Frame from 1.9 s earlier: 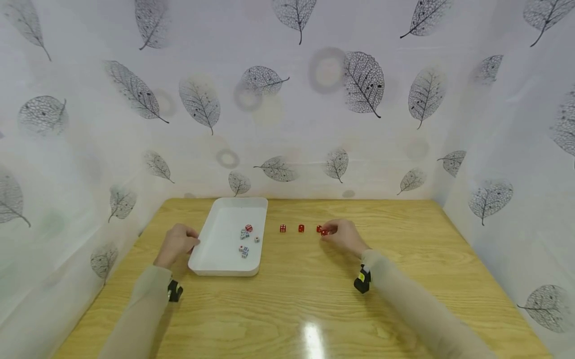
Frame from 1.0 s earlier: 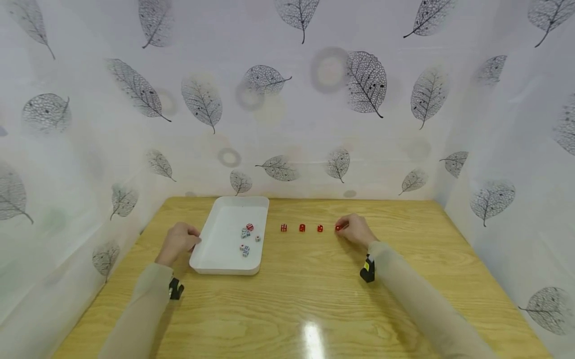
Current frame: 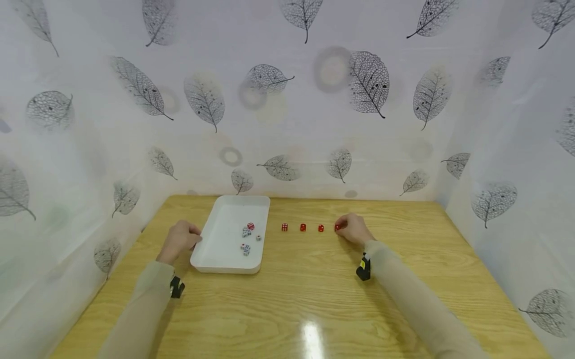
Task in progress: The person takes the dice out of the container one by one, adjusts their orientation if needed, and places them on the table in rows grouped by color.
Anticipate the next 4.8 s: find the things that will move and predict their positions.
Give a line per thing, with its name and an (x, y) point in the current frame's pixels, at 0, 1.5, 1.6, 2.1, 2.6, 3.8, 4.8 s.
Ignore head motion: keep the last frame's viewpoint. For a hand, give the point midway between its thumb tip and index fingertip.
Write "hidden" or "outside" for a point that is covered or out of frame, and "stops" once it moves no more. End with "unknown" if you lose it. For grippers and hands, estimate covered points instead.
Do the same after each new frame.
right hand: (336, 230) (341, 226) (342, 227) (337, 237) (316, 240) (268, 231) (250, 225)

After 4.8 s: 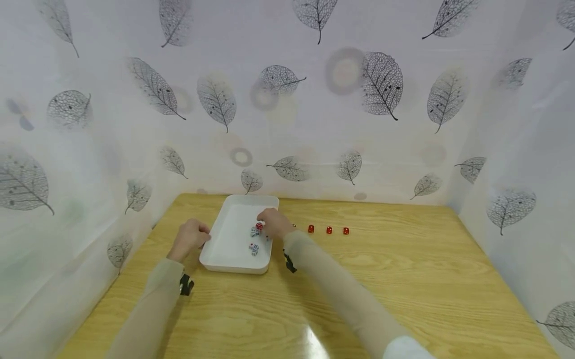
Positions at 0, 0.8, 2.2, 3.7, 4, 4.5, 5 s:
red die: (259, 226) (258, 229) (273, 235) (338, 242) (348, 235) (361, 230) (364, 230)
right hand: (259, 225) (258, 232) (270, 238) (335, 246) (346, 238) (358, 231) (361, 233)

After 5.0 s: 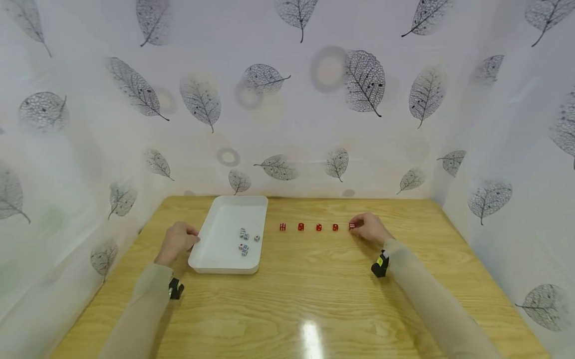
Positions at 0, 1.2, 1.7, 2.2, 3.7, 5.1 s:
right hand: (350, 229) (351, 229) (360, 232) (355, 240) (279, 238) (255, 235)

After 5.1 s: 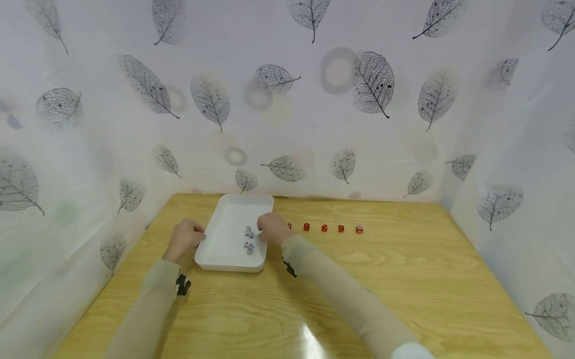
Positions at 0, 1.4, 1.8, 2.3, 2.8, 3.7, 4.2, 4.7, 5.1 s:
small white die: (261, 236) (267, 224) (278, 225) (280, 235) (274, 239) stops
right hand: (260, 234) (264, 226) (276, 226) (277, 238) (272, 242) (274, 242) (276, 242) stops

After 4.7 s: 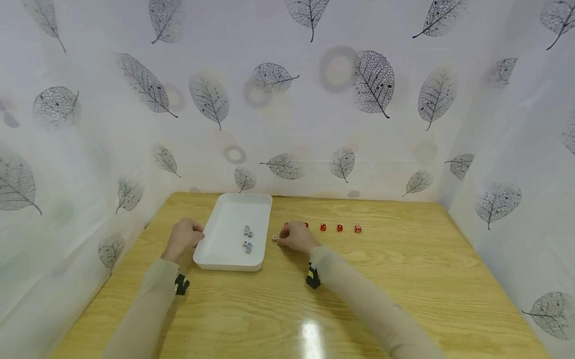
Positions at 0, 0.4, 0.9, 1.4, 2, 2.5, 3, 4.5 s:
right hand: (278, 241) (279, 240) (273, 238) (258, 236) (246, 241) (246, 249) stops

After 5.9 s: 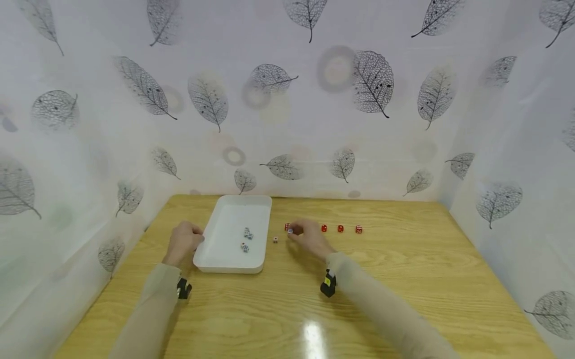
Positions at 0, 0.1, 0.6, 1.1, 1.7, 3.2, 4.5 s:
right hand: (287, 234) (289, 236) (289, 241) (288, 242) (288, 243) (295, 246) (247, 247)

